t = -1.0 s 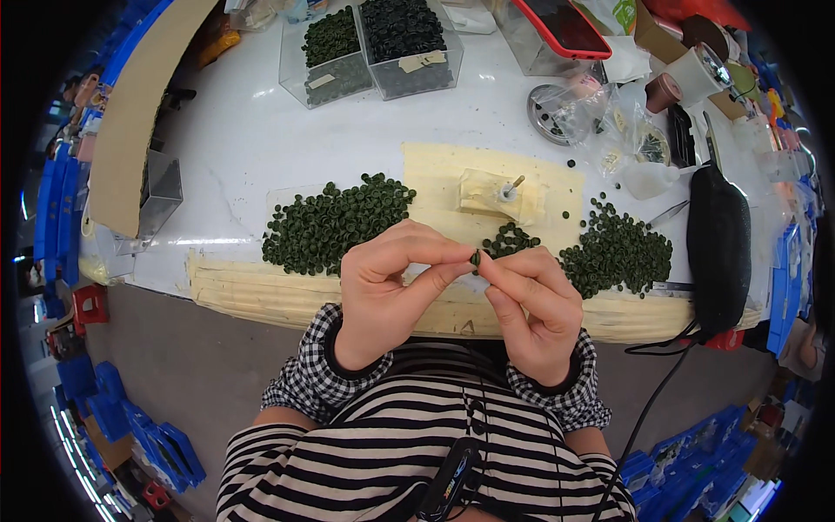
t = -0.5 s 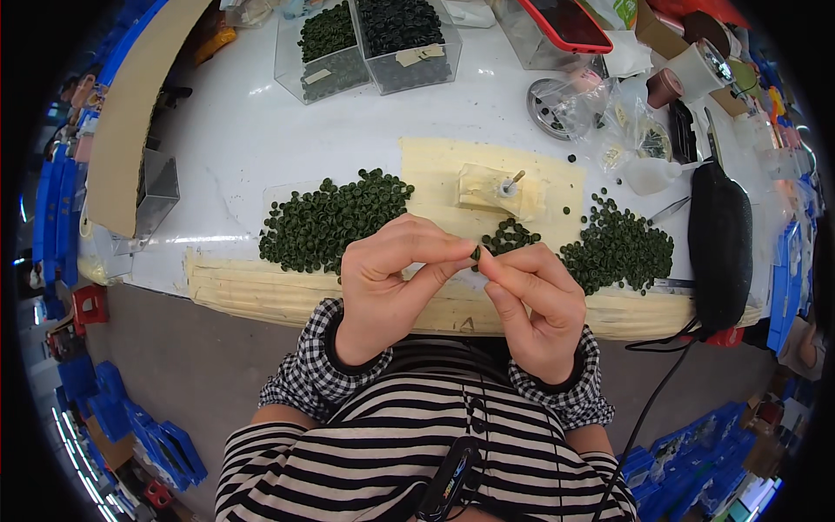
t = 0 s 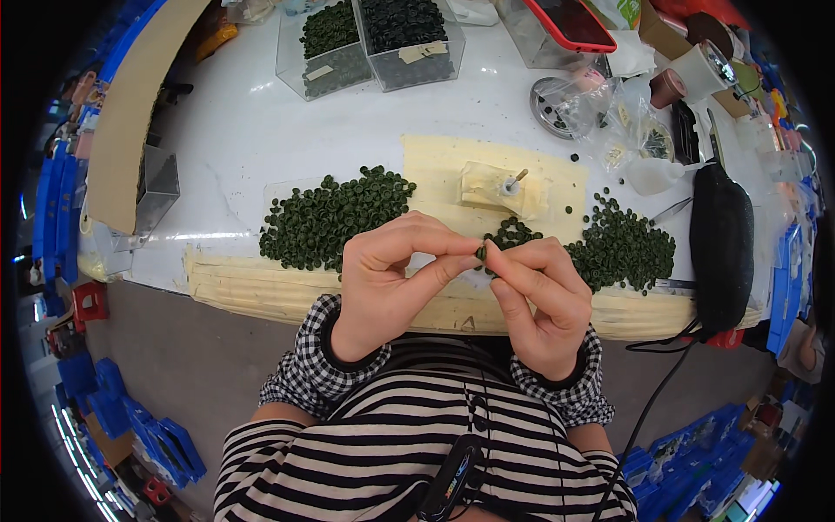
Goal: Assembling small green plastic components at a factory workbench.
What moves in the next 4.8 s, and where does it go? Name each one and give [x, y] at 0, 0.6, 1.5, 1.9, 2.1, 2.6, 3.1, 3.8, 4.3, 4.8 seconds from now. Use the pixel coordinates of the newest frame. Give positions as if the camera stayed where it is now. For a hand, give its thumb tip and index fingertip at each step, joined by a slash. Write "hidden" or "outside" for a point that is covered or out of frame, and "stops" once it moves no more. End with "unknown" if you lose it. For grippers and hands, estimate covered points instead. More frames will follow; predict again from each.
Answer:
small green plastic cap: hidden hidden hidden hidden hidden [443, 230] [461, 240] [465, 245] [445, 242] [448, 237]
thin wooden glue applicator: [519, 176] [519, 176] [519, 176] [519, 176] [510, 177] [509, 193] [507, 217] [523, 194] [512, 174] [512, 174]
left hand: [465, 265]/[474, 245] [456, 257]/[465, 243] [401, 263]/[408, 248] [415, 265]/[416, 249] [420, 265]/[428, 245] [420, 233]/[446, 206] [438, 237]/[468, 225] [439, 242]/[470, 235] [421, 240]/[448, 223] [430, 245]/[449, 221]
right hand: [489, 281]/[487, 248] [502, 269]/[502, 235] [549, 256]/[550, 227] [547, 201]/[548, 176] [526, 184]/[529, 171] [514, 182]/[517, 168] [520, 221]/[529, 212] [558, 178]/[560, 182] [607, 184]/[616, 171] [598, 221]/[605, 216]

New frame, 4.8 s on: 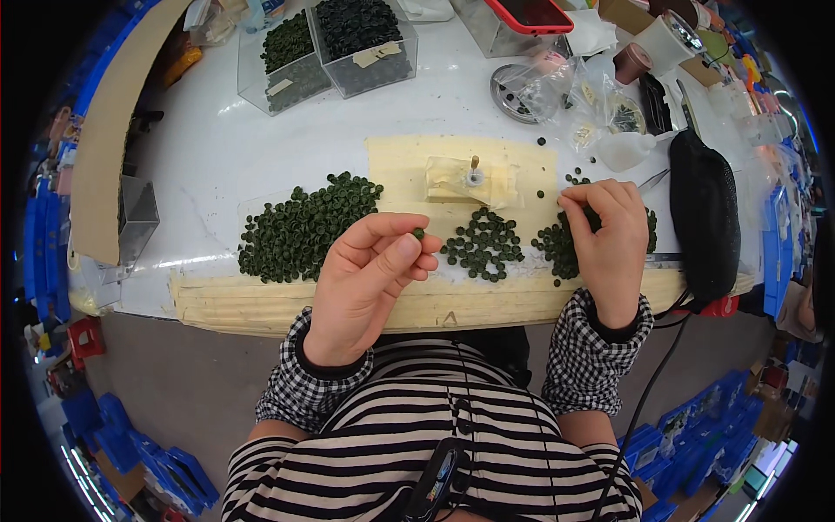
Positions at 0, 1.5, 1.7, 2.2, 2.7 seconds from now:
small green plastic cap: [417, 234] [437, 237] [437, 240] [442, 241] [445, 242]
left hand: [400, 244]/[417, 218] [416, 245]/[433, 226] [424, 253]/[432, 231] [432, 259]/[436, 232] [432, 260]/[437, 238]
right hand: [572, 202]/[579, 197] [454, 250]/[452, 233] [452, 259]/[445, 238] [455, 263]/[447, 239] [459, 265]/[454, 236]

